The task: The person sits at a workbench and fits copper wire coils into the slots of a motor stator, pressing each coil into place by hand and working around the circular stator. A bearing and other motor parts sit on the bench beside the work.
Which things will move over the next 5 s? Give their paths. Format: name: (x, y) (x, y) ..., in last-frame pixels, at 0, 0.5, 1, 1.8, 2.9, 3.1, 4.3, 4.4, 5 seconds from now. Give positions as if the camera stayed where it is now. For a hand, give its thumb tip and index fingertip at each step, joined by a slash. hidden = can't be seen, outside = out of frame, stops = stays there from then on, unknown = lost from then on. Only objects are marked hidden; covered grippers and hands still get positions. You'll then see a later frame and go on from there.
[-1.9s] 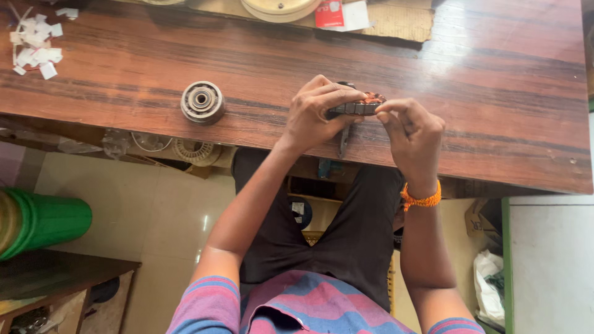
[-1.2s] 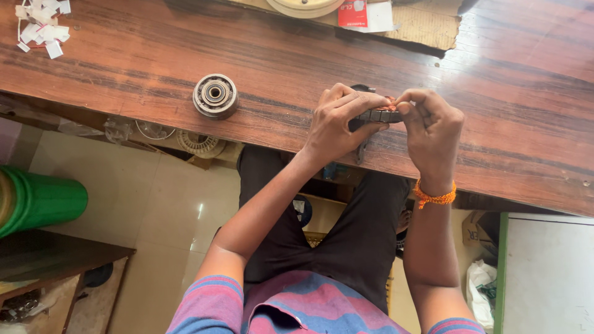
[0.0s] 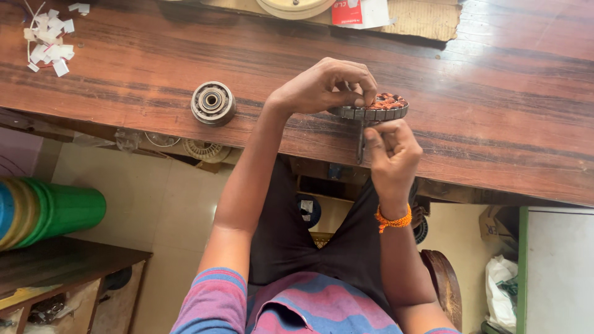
left hand: (367, 104)/(372, 100) (386, 125)/(383, 102) (390, 122)/(384, 101) (393, 121)/(383, 102) (385, 92)/(392, 90) (369, 103)/(369, 99) (391, 126)/(391, 106) (389, 127)/(390, 106) (388, 122)/(380, 107)
right hand: (367, 128)/(373, 133) (390, 130)/(392, 127) (393, 97)/(394, 94) (401, 101)/(406, 96) (400, 84)/(406, 85) (381, 121)/(387, 124) (414, 105)/(413, 103) (402, 103)/(404, 101) (402, 98)/(403, 96)

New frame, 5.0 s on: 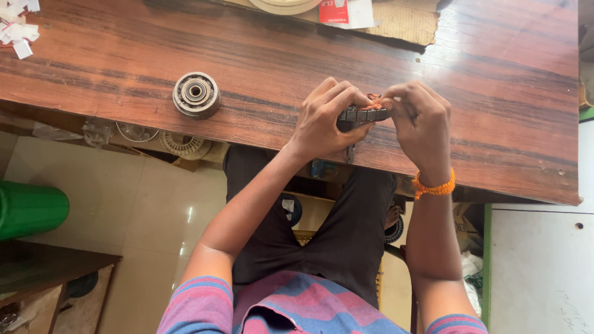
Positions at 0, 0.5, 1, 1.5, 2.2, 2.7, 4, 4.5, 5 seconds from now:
left hand: (370, 121)/(364, 106) (380, 95)/(382, 83) (358, 100)/(364, 97) (356, 116)/(362, 100) (375, 124)/(374, 104) (371, 102)/(368, 86) (376, 123)/(375, 100) (375, 128)/(369, 105) (379, 95)/(377, 84)
right hand: (384, 98)/(386, 96) (378, 77)/(393, 79) (356, 123)/(363, 126) (367, 127)/(370, 129) (383, 104)/(384, 101) (379, 84)/(391, 85) (400, 129)/(401, 128) (385, 104)/(386, 103) (386, 75)/(396, 77)

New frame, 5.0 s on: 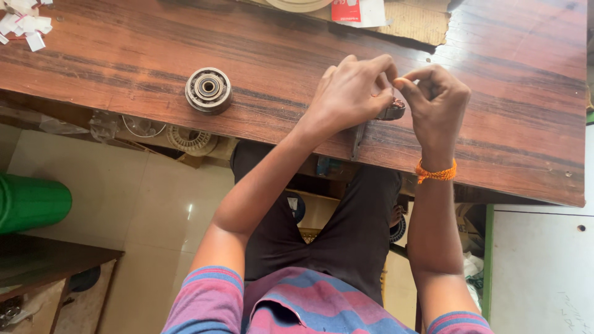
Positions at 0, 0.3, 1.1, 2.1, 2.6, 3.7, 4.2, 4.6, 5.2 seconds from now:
left hand: (388, 94)/(386, 83) (360, 97)/(365, 95) (385, 128)/(385, 102) (381, 83)/(385, 82) (396, 112)/(409, 82) (385, 91)/(391, 83) (366, 100)/(371, 98) (359, 101)/(367, 96) (378, 132)/(381, 103)
right hand: (396, 74)/(405, 77) (381, 117)/(381, 119) (392, 130)/(391, 135) (401, 81)/(409, 86) (404, 76)/(412, 84) (386, 69)/(399, 74) (361, 125)/(369, 129) (353, 136)/(360, 144) (383, 127)/(388, 132)

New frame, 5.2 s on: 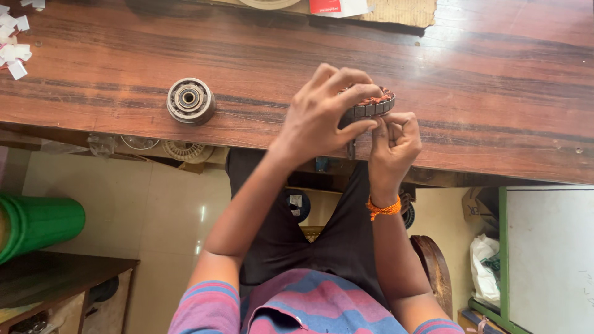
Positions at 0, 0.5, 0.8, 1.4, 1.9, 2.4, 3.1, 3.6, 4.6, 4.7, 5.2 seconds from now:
motor stator with copper coils: (361, 104) (361, 103) (361, 102) (356, 102) (361, 101) (361, 102) (361, 104) (360, 106) (346, 111) stops
left hand: (372, 125)/(371, 95) (376, 119)/(373, 93) (381, 118)/(379, 90) (356, 91)/(366, 84) (361, 95)/(366, 90) (365, 94)/(368, 89) (376, 122)/(376, 93) (367, 132)/(365, 98) (336, 113)/(341, 107) stops
right hand: (377, 118)/(383, 122) (389, 108)/(390, 108) (386, 84)/(386, 83) (381, 102)/(382, 106) (374, 120)/(377, 124) (375, 115)/(376, 111) (388, 109)/(387, 104) (380, 78)/(384, 78) (328, 140)/(333, 147) (327, 140)/(331, 145) (343, 140)/(341, 149)

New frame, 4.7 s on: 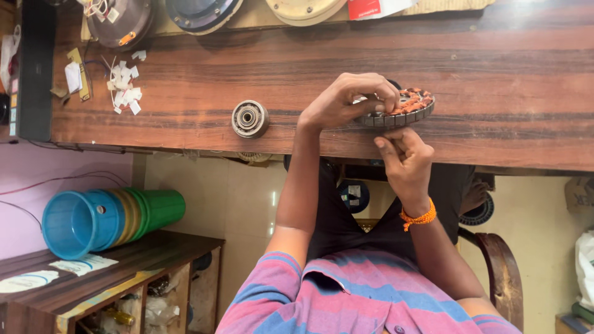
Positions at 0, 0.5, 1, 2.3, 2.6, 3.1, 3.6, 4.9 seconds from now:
left hand: (383, 112)/(386, 106) (382, 110)/(386, 103) (413, 131)/(403, 106) (406, 104)/(407, 88) (390, 106)/(395, 99) (384, 108)/(389, 103) (391, 128)/(393, 102) (415, 98)/(414, 78)
right hand: (378, 137)/(383, 141) (394, 136)/(393, 144) (431, 134)/(431, 131) (412, 83)/(422, 80) (404, 118)/(415, 118) (402, 128)/(403, 133) (410, 125)/(411, 127) (420, 78)/(430, 77)

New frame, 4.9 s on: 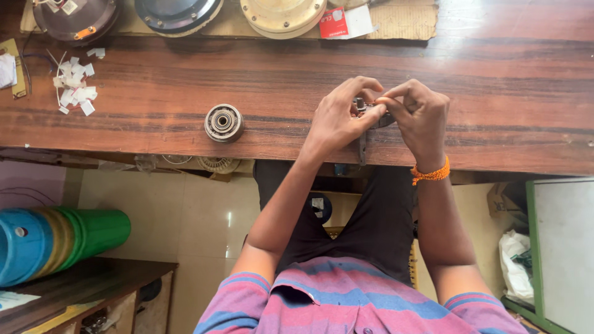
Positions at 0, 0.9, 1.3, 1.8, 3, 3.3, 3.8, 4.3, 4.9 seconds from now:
motor stator with copper coils: (367, 113) (366, 116) (366, 115) (363, 117) (368, 118) (367, 118) (350, 121) (328, 112) (343, 118)
left hand: (377, 111)/(375, 94) (369, 119)/(378, 115) (367, 122)/(385, 103) (374, 123)/(384, 117) (377, 143)/(369, 116) (377, 136)/(367, 115) (350, 137)/(342, 118) (327, 126)/(315, 109) (343, 130)/(336, 114)
right hand: (380, 95)/(388, 94) (368, 127)/(377, 132) (371, 126)/(377, 130) (370, 124)/(381, 126) (390, 145)/(384, 149) (408, 150)/(399, 156) (377, 172)/(365, 172) (357, 159)/(344, 145) (366, 141)/(363, 136)

